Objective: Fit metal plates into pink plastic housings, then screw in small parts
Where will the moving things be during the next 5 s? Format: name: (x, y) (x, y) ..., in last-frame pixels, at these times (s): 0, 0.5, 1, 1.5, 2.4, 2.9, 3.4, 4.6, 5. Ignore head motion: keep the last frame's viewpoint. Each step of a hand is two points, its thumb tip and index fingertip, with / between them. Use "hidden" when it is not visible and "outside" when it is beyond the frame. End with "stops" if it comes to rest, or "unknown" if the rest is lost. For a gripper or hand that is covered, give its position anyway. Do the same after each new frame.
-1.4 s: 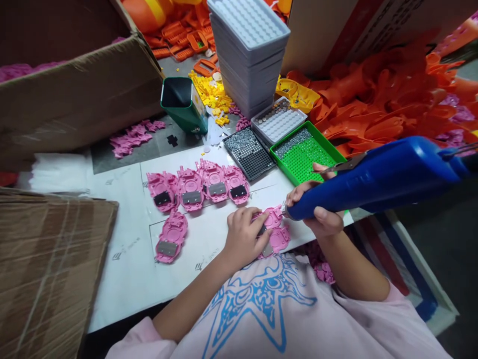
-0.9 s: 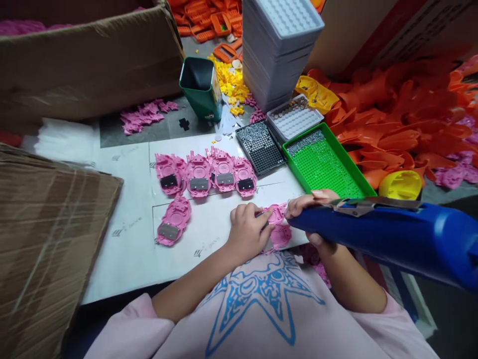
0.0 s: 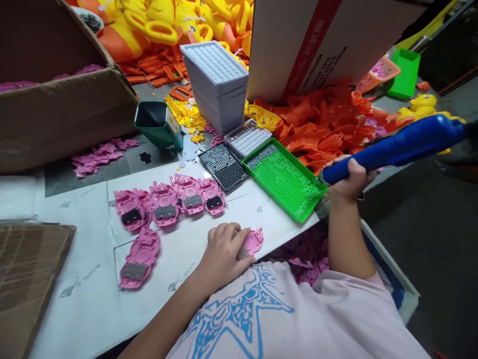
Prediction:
blue electric screwdriver: (392, 149) (367, 144) (375, 141) (369, 139) (359, 137) (362, 135) (364, 139) stops
left hand: (253, 256)/(252, 232) (250, 244)/(250, 227) stops
right hand: (351, 162)/(352, 161) (336, 157)/(333, 159) (343, 155)/(341, 156) (335, 156)/(335, 158) (331, 155)/(328, 157) (332, 153)/(331, 155) (334, 157)/(330, 157) stops

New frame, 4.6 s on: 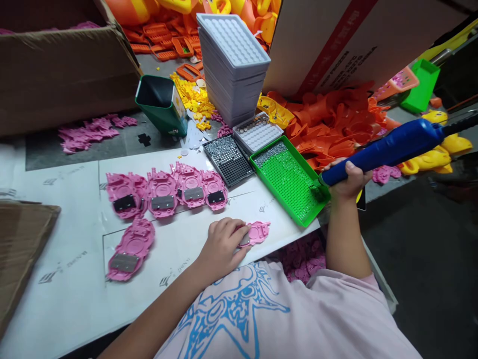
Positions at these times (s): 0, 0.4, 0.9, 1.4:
blue electric screwdriver: (383, 151) (388, 151) (395, 151) (383, 149)
right hand: (350, 163)/(347, 165) (352, 164)/(348, 166) (354, 166)/(356, 161) (348, 165)/(347, 165)

